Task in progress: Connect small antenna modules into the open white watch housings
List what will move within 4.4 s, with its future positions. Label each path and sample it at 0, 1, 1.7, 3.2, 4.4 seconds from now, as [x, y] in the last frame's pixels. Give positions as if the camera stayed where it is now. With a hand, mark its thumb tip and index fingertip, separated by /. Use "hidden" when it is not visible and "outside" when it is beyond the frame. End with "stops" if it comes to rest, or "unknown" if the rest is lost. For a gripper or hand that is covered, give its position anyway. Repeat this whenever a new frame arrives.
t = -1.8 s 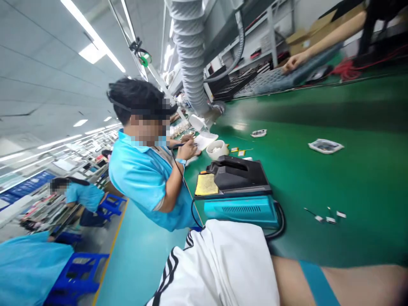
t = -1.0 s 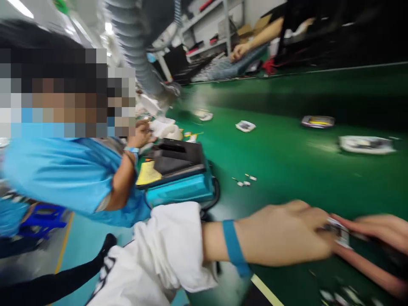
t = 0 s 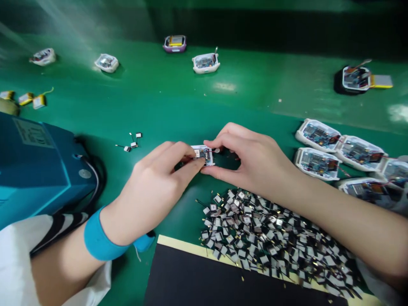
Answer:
open white watch housing: [201, 156] [203, 155] [203, 156] [201, 157] [204, 172]
left hand: [199, 170]/[203, 162] [203, 163]/[195, 162] [202, 169]/[203, 165] [188, 165]/[196, 166] [193, 183]/[217, 138]
right hand: [204, 169]/[206, 149] [203, 169]/[210, 149] [226, 150]/[228, 146] [212, 159]/[210, 158] [216, 164]/[216, 162]

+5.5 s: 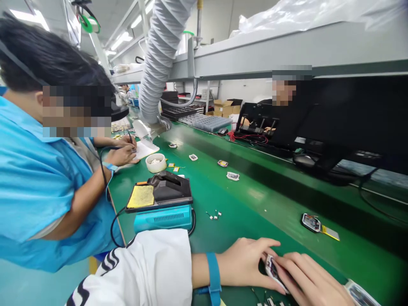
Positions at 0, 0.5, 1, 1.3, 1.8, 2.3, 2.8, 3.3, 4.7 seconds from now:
open white watch housing: [275, 271] [259, 264] [246, 258] [239, 255] [270, 264] [292, 258] [339, 304] [321, 289] [297, 273]
open white watch housing: [193, 157] [192, 157] [231, 174] [294, 256] hidden hidden hidden hidden hidden
open white watch housing: [233, 176] [233, 176] [233, 176] [233, 176] [223, 174] [273, 247] [285, 252] [307, 261] hidden
right hand: [287, 283]/[272, 265] [192, 157]/[199, 156] [211, 173]/[217, 171] [273, 245]/[277, 243] [223, 173]/[227, 170] [277, 256]/[282, 248] [309, 283]/[290, 262] [292, 275]/[288, 272] [285, 276]/[273, 256]

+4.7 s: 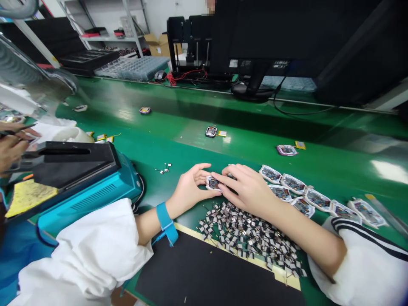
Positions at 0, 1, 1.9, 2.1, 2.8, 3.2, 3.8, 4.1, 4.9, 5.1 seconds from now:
open white watch housing: [214, 183] [211, 184] [170, 131] stops
open white watch housing: hidden hidden [242, 173] [233, 173] [230, 174] [230, 174] [230, 174] [218, 173] stops
open white watch housing: [270, 174] [270, 174] [289, 183] stops
small antenna module: hidden hidden hidden hidden hidden hidden [225, 183] [207, 171] [211, 173] [213, 173]
left hand: [221, 195]/[211, 167] [221, 193]/[213, 168] [237, 181]/[248, 176] [228, 179]/[237, 177] outside [226, 232]/[244, 228] [224, 183]/[233, 182] [209, 171]/[213, 169] [214, 182]/[219, 182] [214, 182]/[219, 182]
right hand: [221, 187]/[214, 178] [215, 181]/[214, 178] [284, 192]/[282, 176] [256, 186]/[256, 170] [255, 248]/[252, 208] [270, 225]/[262, 206] [282, 226]/[264, 216] [219, 180]/[217, 166] [220, 185]/[214, 172] [220, 184]/[214, 173]

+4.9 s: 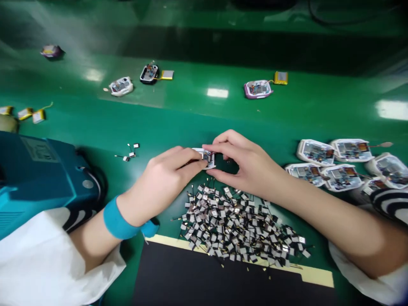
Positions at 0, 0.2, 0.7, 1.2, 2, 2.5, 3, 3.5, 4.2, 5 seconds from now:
open white watch housing: [205, 158] [206, 159] [208, 160] [211, 161] [211, 162] [206, 162] [203, 164] [200, 165] [200, 167] [206, 167]
small black pressing tool: hidden hidden hidden hidden hidden hidden [220, 160] [215, 164] [218, 161] [230, 156]
small antenna module: [196, 155] [198, 156] [203, 157] [205, 157] [204, 158] hidden hidden hidden hidden hidden
left hand: [201, 170]/[209, 166] [201, 170]/[209, 167] [206, 168]/[209, 165] [209, 166]/[209, 165] [210, 166]/[207, 164] [205, 172]/[210, 166] [202, 170]/[207, 167] [203, 170]/[201, 169] [201, 168]/[206, 167] [205, 168]/[211, 167]
right hand: [211, 170]/[202, 151] [211, 170]/[202, 152] [209, 170]/[205, 154] [211, 170]/[207, 154] [210, 172]/[207, 155] [237, 159]/[228, 159] [216, 160]/[225, 161] [212, 168]/[223, 175] [216, 156]/[235, 162] [224, 152]/[239, 155]

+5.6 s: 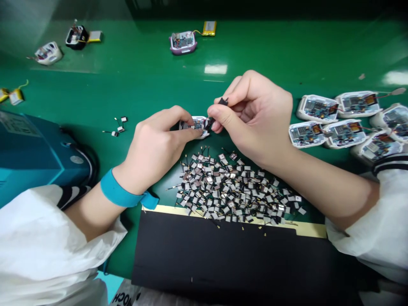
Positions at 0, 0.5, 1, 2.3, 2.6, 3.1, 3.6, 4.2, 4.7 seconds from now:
right hand: [208, 106]/[236, 114] [213, 104]/[240, 113] [211, 106]/[241, 112] [211, 104]/[229, 111] [210, 104]/[234, 110] [207, 106]/[231, 112] [207, 104]/[236, 110] [211, 102]/[242, 108] [211, 101]/[239, 110]

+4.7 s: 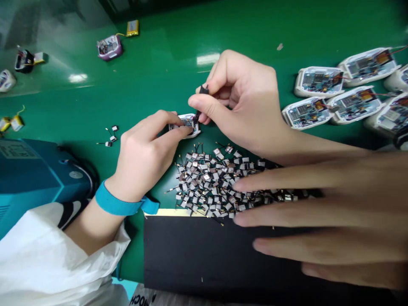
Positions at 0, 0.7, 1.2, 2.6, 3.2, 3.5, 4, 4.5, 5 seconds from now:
small black pressing tool: [201, 103] [202, 104] [201, 103] [200, 105] [201, 104] [201, 105] [201, 105] [196, 115] [194, 123]
right hand: [190, 97]/[221, 100] [191, 106]/[221, 104] [186, 100]/[219, 100] [191, 94]/[224, 98] [187, 100]/[226, 99] [189, 98]/[226, 96] [189, 100]/[225, 98] [187, 113]/[219, 112] [179, 130]/[206, 125]

